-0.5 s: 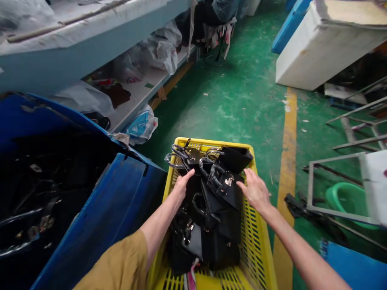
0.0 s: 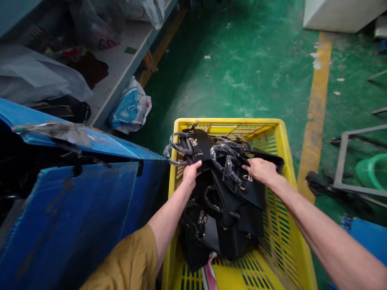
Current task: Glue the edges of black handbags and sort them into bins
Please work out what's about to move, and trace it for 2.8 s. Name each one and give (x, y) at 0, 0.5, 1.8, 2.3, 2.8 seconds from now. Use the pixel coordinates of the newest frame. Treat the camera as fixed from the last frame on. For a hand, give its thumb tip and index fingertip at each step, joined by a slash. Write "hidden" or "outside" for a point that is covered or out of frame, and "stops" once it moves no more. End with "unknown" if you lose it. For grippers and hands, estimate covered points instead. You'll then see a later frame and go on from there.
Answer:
left hand: (201, 161)/(199, 159) (209, 178)/(208, 176) unknown
right hand: (247, 164)/(251, 164) (221, 194)/(237, 181) unknown

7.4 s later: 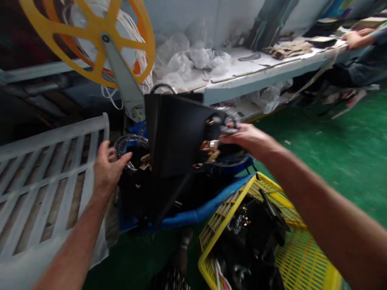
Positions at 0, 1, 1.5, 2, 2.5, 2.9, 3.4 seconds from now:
bunch of black handbags with wrapped handles: (175, 149) hidden hidden hidden hidden hidden (188, 167)
bunch of black handbags with wrapped handles: (249, 235) (249, 235) (250, 228) (250, 222) (254, 224) (256, 242) (286, 227)
left hand: (132, 157)/(120, 151) (244, 234)/(240, 236) unknown
right hand: (221, 146)/(222, 143) (284, 250)/(296, 249) unknown

